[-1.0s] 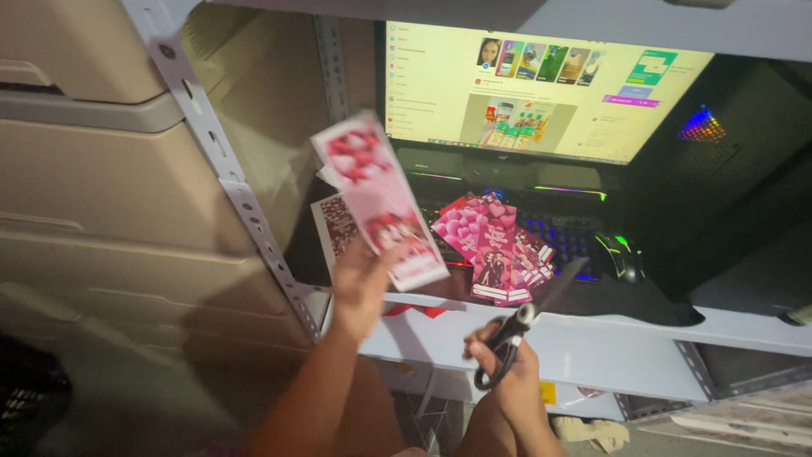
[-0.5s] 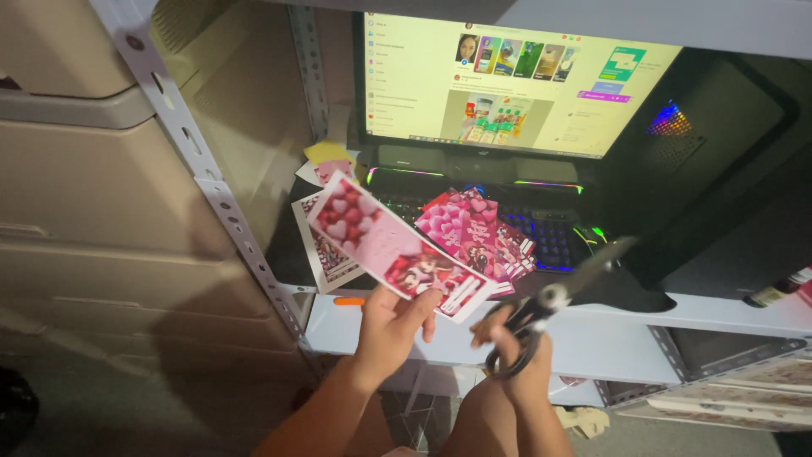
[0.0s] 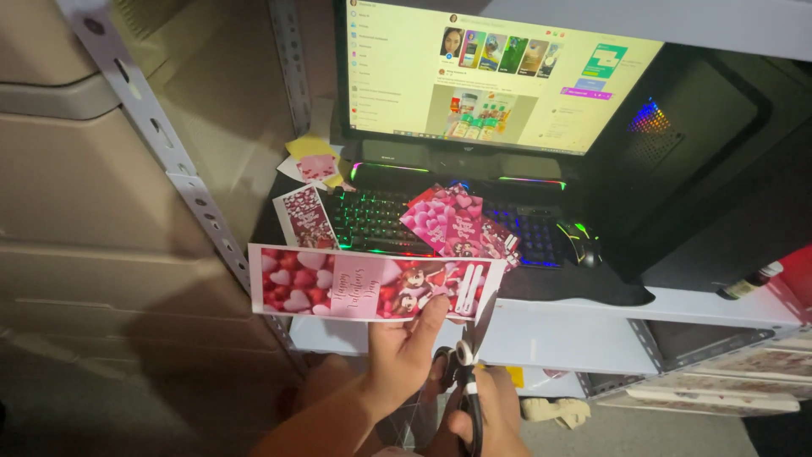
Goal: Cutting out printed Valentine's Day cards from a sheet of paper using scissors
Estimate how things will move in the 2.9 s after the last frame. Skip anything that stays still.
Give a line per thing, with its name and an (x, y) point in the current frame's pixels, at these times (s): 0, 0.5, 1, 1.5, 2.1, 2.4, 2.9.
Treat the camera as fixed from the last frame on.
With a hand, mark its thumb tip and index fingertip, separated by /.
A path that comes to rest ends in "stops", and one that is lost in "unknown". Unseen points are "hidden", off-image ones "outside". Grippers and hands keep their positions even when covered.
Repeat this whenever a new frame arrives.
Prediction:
pink Valentine's card with white border: (374, 286) (371, 290) (369, 291) (370, 291) (368, 285) (369, 285) (368, 305)
right hand: (458, 417)/(438, 371) (455, 414)/(433, 379) (451, 412)/(433, 367) (452, 410)/(434, 366) (442, 393)/(426, 371) (450, 398)/(421, 402) (475, 409)/(422, 409)

